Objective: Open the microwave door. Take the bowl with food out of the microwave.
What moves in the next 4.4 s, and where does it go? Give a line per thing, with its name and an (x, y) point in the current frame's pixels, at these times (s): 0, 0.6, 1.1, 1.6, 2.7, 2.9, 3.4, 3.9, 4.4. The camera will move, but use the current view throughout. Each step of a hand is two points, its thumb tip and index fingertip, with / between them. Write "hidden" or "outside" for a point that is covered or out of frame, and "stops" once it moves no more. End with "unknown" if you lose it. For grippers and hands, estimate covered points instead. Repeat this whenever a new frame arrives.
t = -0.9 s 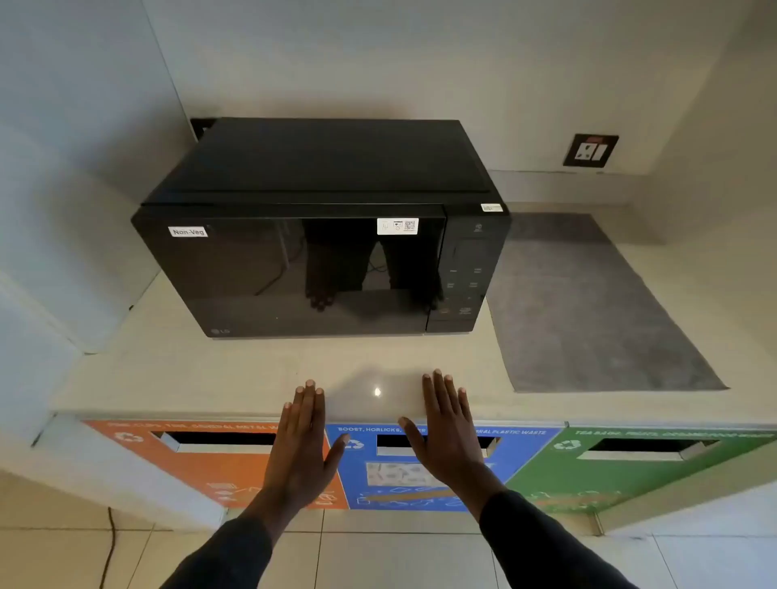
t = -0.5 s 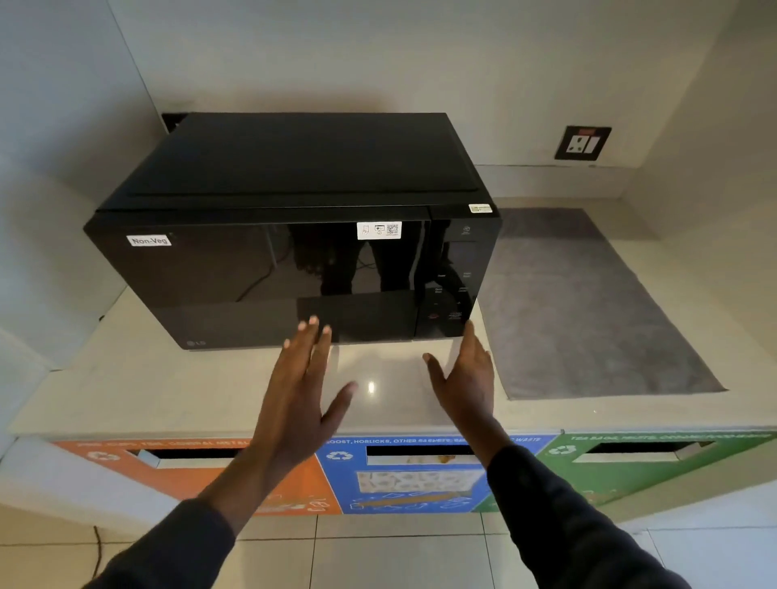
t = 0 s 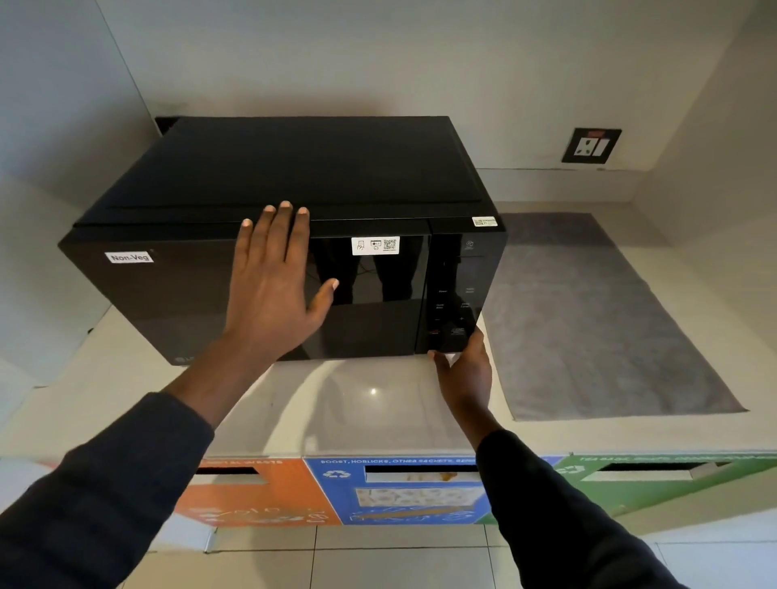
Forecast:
black microwave door: (261, 295) (268, 309) (252, 364) (151, 444) (133, 432) (118, 431) (121, 415) stops
left hand: (332, 277)/(296, 213) (331, 284)/(298, 232) (258, 338)/(258, 307) (88, 408)/(98, 379) outside (108, 419)/(29, 350) (267, 333)/(238, 316) (283, 290)/(258, 269) (282, 272)/(283, 271)
right hand: (431, 351)/(463, 328) (432, 349)/(466, 320) (409, 254)/(445, 194) (352, 275)/(371, 218) (351, 283)/(371, 222) (332, 291)/(360, 229) (314, 339)/(348, 295) (302, 297)/(320, 267) (308, 275)/(311, 266)

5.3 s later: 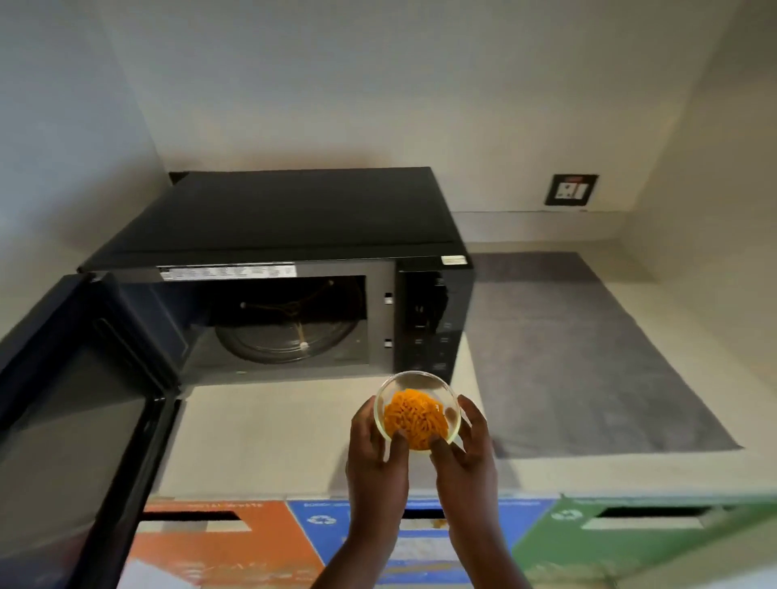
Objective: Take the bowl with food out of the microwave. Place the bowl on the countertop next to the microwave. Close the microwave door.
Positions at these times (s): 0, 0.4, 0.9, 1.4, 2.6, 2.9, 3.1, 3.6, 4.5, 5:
black microwave door: (67, 443) (67, 443) (67, 443) (67, 443) (67, 443) (67, 443) (33, 509) (158, 472) (268, 348) (266, 337)
small glass bowl of orange food: (416, 412) (531, 384) (565, 377) (575, 375) (570, 387) stops
left hand: (403, 426)/(382, 396) (521, 402)/(513, 366) (556, 391)/(553, 366) (561, 411)/(548, 364) (259, 330)/(256, 301) (108, 336)/(89, 299) (90, 398)/(50, 376) (139, 379)/(99, 400) (255, 289)/(247, 251) (260, 280)/(252, 247)
right hand: (431, 438)/(458, 398) (541, 411)/(565, 378) (575, 399)/(603, 377) (591, 391)/(619, 378) (360, 319)/(388, 259) (353, 326)/(381, 265) (353, 322)/(382, 260) (356, 319)/(386, 266) (450, 309)/(430, 322) (416, 358)/(375, 360)

